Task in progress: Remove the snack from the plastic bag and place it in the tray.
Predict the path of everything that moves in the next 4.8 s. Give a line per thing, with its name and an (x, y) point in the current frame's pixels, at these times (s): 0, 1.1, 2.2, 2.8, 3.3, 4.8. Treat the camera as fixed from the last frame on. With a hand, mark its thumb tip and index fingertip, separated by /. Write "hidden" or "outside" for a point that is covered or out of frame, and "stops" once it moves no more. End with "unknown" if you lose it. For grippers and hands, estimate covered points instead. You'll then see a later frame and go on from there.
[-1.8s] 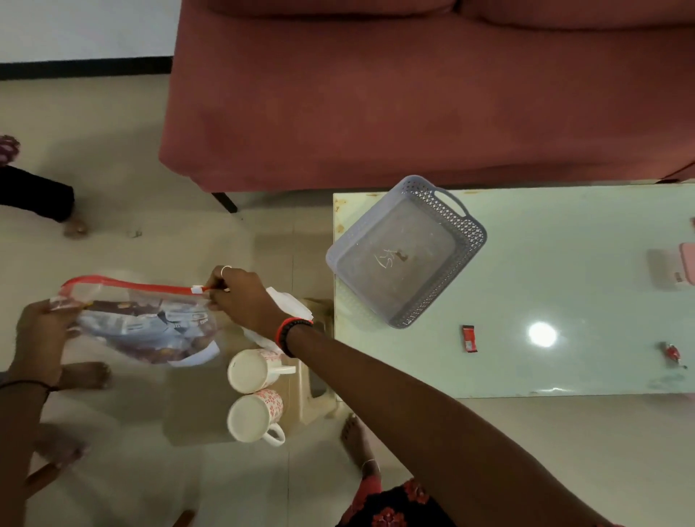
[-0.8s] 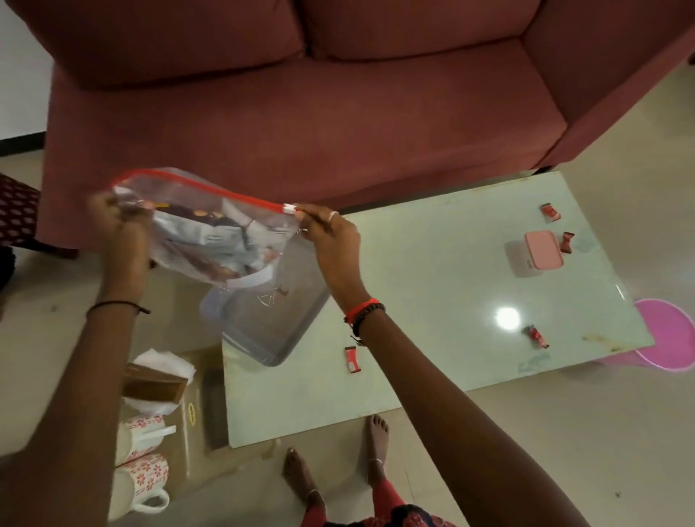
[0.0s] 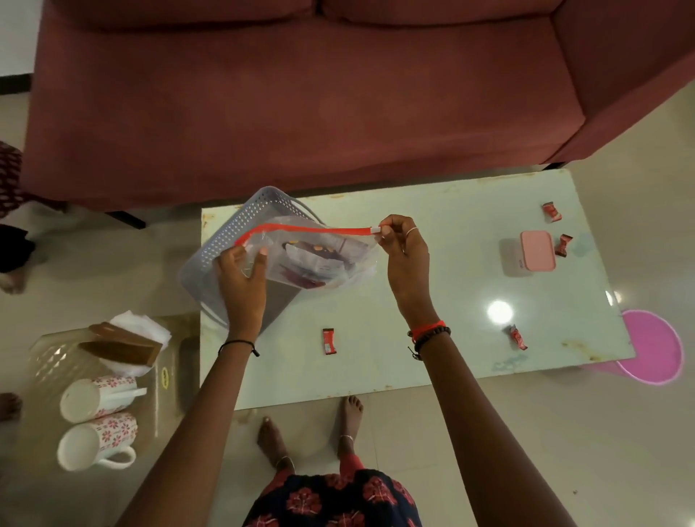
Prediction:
clear zip bag with red seal: (313, 252) (373, 281) (402, 271) (363, 328) (349, 300) (215, 220)
red and white snack packet: hidden hidden hidden hidden (354, 285) (226, 182)
left hand: (265, 249)/(245, 248) (385, 249)/(370, 241) (372, 270)/(375, 265) (363, 281)/(360, 288) (330, 259)/(327, 263) (201, 162)/(190, 170)
right hand: (385, 229)/(379, 229) (415, 236)/(407, 230) (443, 212)/(434, 210) (380, 271)/(406, 245) (397, 294)/(383, 268) (247, 157)/(250, 150)

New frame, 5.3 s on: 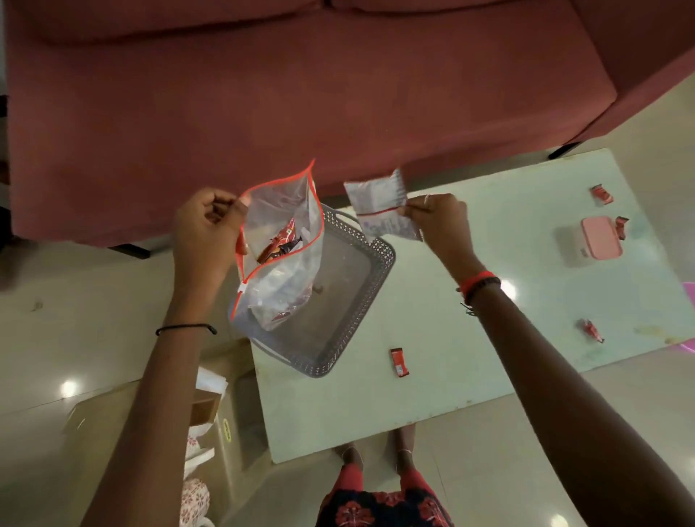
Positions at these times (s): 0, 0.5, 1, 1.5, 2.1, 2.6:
clear zip bag with red seal: (278, 250) (273, 254) (275, 258) (316, 272) (405, 318) (387, 315)
red and white snack packet: (382, 206) (365, 253) (367, 251) (375, 261) stops
left hand: (244, 193)/(239, 208) (240, 205)/(236, 214) (243, 211)/(238, 221) (285, 215)/(281, 225) (386, 236)/(378, 251) (363, 232)/(357, 240)
right hand: (402, 213)/(403, 217) (391, 242)/(388, 245) (387, 238)/(388, 237) (327, 198)/(332, 196) (377, 289)/(366, 279) (386, 262)/(369, 262)

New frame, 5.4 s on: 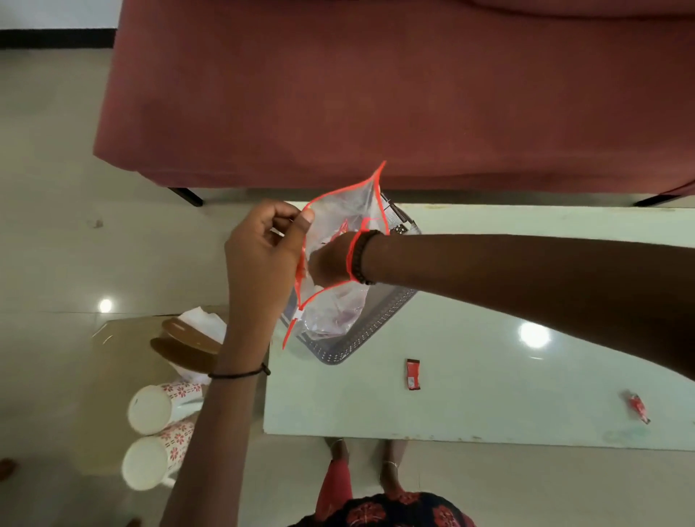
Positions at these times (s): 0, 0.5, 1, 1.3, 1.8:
clear zip bag with red seal: (337, 277) (357, 298) (329, 329) (310, 329) (296, 306)
red and yellow snack packet: hidden hidden (321, 313) (302, 291) (383, 162)
left hand: (306, 209)/(301, 223) (325, 252)/(321, 264) (302, 252)/(300, 256) (278, 265)/(274, 265) (255, 257)/(252, 269)

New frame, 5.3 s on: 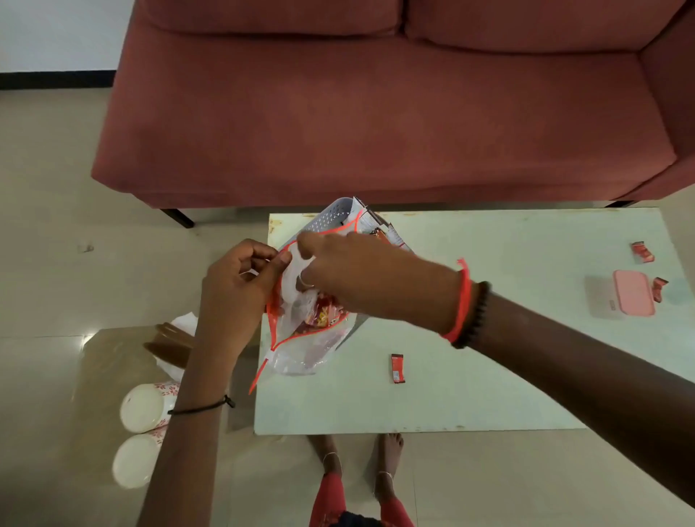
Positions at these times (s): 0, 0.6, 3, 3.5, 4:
clear zip bag with red seal: (304, 315) (262, 265) (342, 278) (367, 306) (314, 329)
red and yellow snack packet: (326, 310) (354, 139) (344, 227) stops
left hand: (284, 249)/(281, 258) (235, 223)/(234, 234) (318, 264)/(314, 272) (334, 280)/(328, 286) (297, 258)/(292, 266)
right hand: (320, 278)/(296, 277) (350, 137)/(375, 139) unknown

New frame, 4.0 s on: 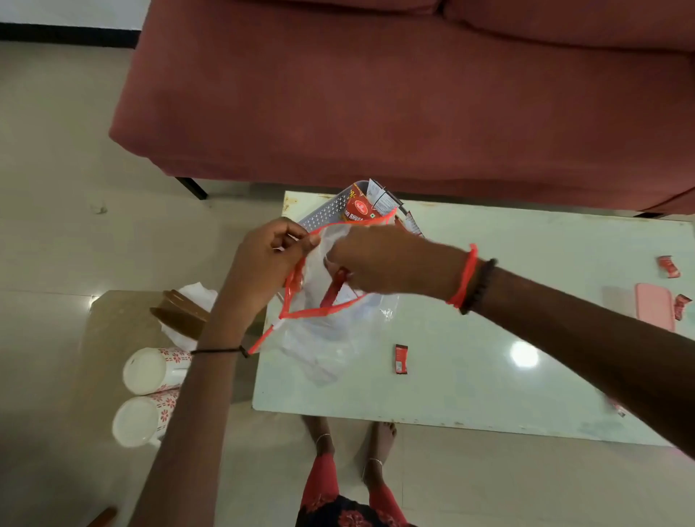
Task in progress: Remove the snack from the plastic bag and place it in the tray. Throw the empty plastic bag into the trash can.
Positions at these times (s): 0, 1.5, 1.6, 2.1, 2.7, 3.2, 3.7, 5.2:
clear zip bag with red seal: (326, 310) (262, 265) (257, 270) (250, 263) (292, 280) (340, 281) (413, 314) (473, 358)
red and white snack packet: (339, 289) (379, 263) (377, 264) (375, 264) (380, 261) stops
left hand: (316, 234)/(309, 242) (216, 219)/(218, 223) (215, 223)/(217, 228) (212, 215)/(214, 219) (278, 235)/(278, 246) (303, 270)/(303, 271) (411, 354)/(422, 291) (463, 360)/(456, 344)
right hand: (345, 271)/(335, 273) (396, 257)/(388, 255) (391, 255)/(385, 256) (392, 255)/(393, 260) (316, 301)/(327, 237) (380, 276)/(377, 257) (448, 321)/(452, 304) (494, 383)/(513, 355)

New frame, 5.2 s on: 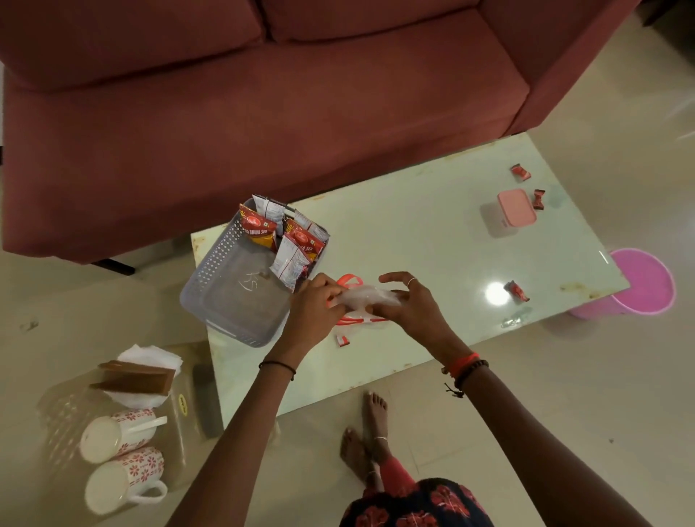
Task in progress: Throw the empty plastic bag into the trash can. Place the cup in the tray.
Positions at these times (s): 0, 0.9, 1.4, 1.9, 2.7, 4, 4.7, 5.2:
clear zip bag with red seal: (364, 300) (617, 275) (677, 276) (654, 275) (654, 275) hidden hidden hidden
left hand: (348, 304)/(343, 295) (550, 246)/(518, 240) (647, 220)/(620, 211) (631, 215)/(614, 208) (607, 219)/(574, 211) (253, 367)/(232, 367) (128, 428)/(97, 434) (147, 473)/(92, 480)
right hand: (369, 309)/(380, 283) (644, 280)/(654, 278) outside (624, 296)/(647, 281) (651, 250)/(654, 243) (332, 330)/(335, 311) (212, 362)/(215, 344) (137, 431)/(114, 410)

